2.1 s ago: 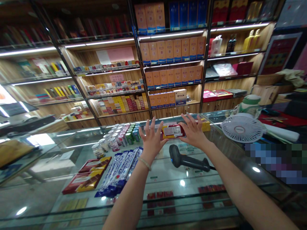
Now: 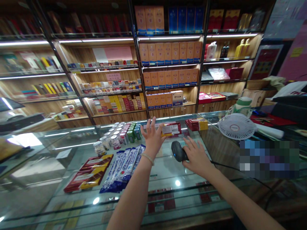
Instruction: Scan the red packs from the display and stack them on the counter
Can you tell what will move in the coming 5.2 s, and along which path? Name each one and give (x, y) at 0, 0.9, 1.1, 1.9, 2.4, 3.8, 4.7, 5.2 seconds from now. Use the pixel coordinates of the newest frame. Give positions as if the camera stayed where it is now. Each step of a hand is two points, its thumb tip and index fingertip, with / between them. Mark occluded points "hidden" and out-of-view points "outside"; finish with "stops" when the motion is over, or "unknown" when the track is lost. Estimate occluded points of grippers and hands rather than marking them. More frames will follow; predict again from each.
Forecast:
left hand: (165, 138)/(163, 125) (162, 136)/(161, 125) (162, 136)/(161, 125) (163, 136)/(161, 125) (163, 136)/(162, 125) (169, 136)/(166, 122) (174, 132)/(173, 134) (167, 130)/(168, 132)
right hand: (184, 158)/(182, 152) (186, 155)/(187, 149) (186, 155)/(187, 149) (185, 155)/(185, 149) (182, 165)/(182, 153) (182, 133)/(182, 122) (173, 137)/(173, 126) (180, 134)/(181, 122)

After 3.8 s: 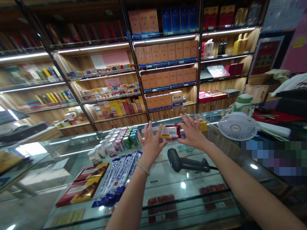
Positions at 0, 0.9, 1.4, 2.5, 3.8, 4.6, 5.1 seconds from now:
red and yellow pack: (170, 132) (169, 132) (172, 132) (191, 121) (194, 116) (195, 117) (194, 122)
left hand: (165, 142)/(161, 126) (170, 138)/(169, 140) (163, 135)/(164, 137) (185, 130)/(182, 119) (190, 122)/(185, 116) (191, 122)/(186, 118) (190, 124)/(186, 113)
right hand: (179, 138)/(178, 126) (169, 142)/(168, 131) (176, 138)/(177, 126) (199, 128)/(196, 116) (201, 121)/(198, 115) (202, 123)/(198, 117) (200, 124)/(194, 112)

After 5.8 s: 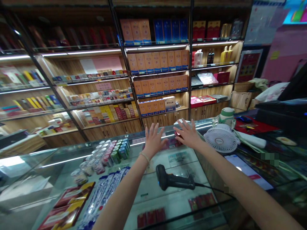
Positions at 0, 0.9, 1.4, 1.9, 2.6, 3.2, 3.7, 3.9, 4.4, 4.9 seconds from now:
red and yellow pack: (61, 213) (61, 213) (61, 213) (61, 213) (61, 213) (61, 213) (61, 213) outside outside (57, 210)
left hand: (166, 139)/(164, 128) (146, 166)/(143, 153) (130, 178)/(128, 164) (100, 195)/(99, 180) (51, 229)/(53, 209) outside/(44, 218) outside/(48, 229) outside outside/(49, 227) (53, 223)/(45, 204)
right hand: (176, 137)/(174, 128) (160, 164)/(160, 152) (146, 174)/(147, 160) (123, 188)/(125, 172) (80, 224)/(88, 198) outside/(75, 209) outside/(72, 217) outside/(74, 220) outside/(76, 216) (81, 207)/(81, 187)

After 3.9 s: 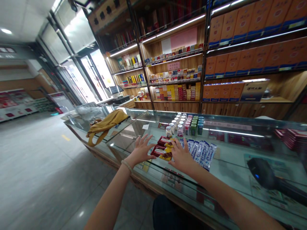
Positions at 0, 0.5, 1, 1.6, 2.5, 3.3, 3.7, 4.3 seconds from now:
red and yellow pack: (162, 151) (163, 150) (170, 138) (201, 129) (253, 126) (260, 128) (260, 131) (263, 131)
left hand: (154, 158)/(156, 146) (154, 158)/(156, 145) (163, 144)/(160, 132) (193, 134)/(189, 123) (239, 132)/(235, 119) (243, 134)/(238, 121) (241, 137)/(238, 123) (247, 141)/(246, 125)
right hand: (167, 161)/(170, 149) (168, 161)/(170, 148) (179, 144)/(178, 132) (213, 136)/(212, 124) (269, 135)/(269, 121) (280, 138)/(285, 119) (272, 142)/(276, 124) (268, 141)/(275, 123)

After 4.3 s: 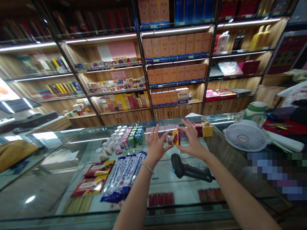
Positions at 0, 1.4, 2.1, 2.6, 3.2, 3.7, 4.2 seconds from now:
left hand: (171, 146)/(168, 133) (165, 137)/(164, 140) (170, 147)/(168, 131) (168, 146)/(166, 134) stops
right hand: (177, 144)/(178, 130) (181, 142)/(181, 131) (180, 144)/(179, 133) (179, 144)/(175, 132) (186, 177)/(182, 160) (186, 173)/(184, 164) (191, 173)/(188, 165)

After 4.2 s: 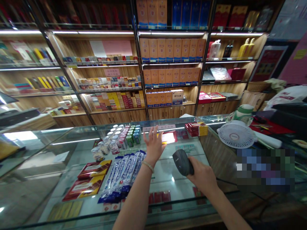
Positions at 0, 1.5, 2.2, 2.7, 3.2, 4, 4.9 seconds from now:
red and yellow pack: (167, 138) (167, 137) (169, 138) (172, 134) (171, 136) (174, 135) (175, 135)
left hand: (165, 144)/(163, 133) (165, 144)/(163, 132) (167, 145)/(165, 133) (171, 140)/(169, 135) (175, 142)/(174, 142) (166, 136)/(167, 139) (167, 143)/(166, 130)
right hand: (190, 170)/(187, 162) (186, 140)/(186, 127) (178, 143)/(176, 132) (177, 142)/(179, 130) (174, 143)/(174, 133) (180, 140)/(182, 129) (183, 140)/(183, 130)

